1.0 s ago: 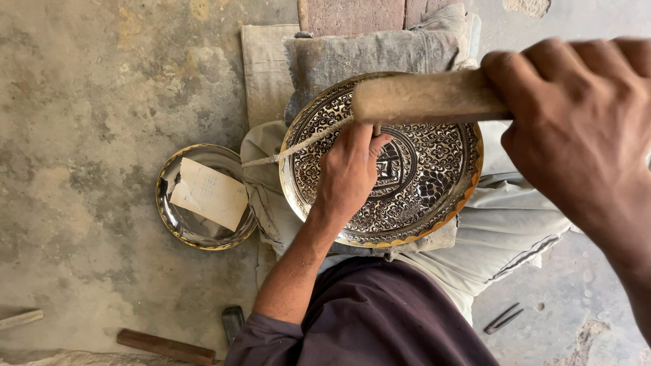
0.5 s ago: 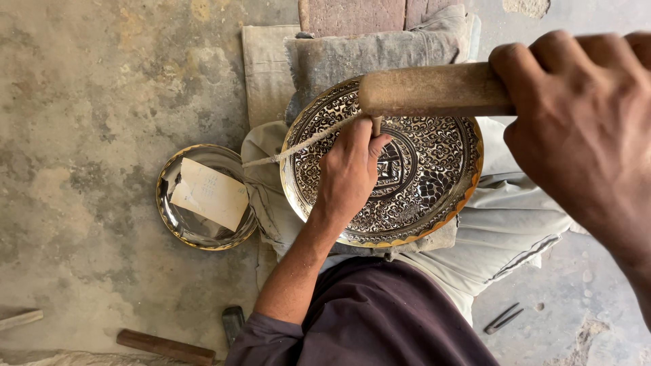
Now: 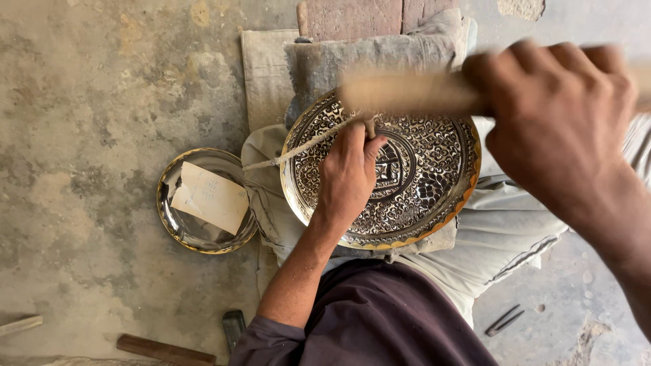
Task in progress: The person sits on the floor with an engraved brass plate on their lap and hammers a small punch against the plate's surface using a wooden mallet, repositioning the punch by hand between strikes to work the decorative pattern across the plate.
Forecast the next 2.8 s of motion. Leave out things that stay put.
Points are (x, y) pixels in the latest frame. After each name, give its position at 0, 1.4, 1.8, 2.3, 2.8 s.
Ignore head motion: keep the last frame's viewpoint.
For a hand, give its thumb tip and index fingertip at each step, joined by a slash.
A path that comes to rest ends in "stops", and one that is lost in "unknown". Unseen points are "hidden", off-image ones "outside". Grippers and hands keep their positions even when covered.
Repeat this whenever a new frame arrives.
wooden mallet: (483, 91) (468, 90) (449, 60) (511, 120) (558, 221)
small punch: (370, 129) (363, 136) (360, 134) (333, 156) (334, 171)
left hand: (384, 140)/(371, 128) (379, 140)/(364, 139) (377, 140)/(363, 140) (352, 162)/(341, 160) (356, 173)/(346, 173)
right hand: (498, 87)/(492, 80) (484, 72)/(472, 56) (472, 84)/(472, 69) (551, 133)/(555, 108) (526, 237)/(540, 226)

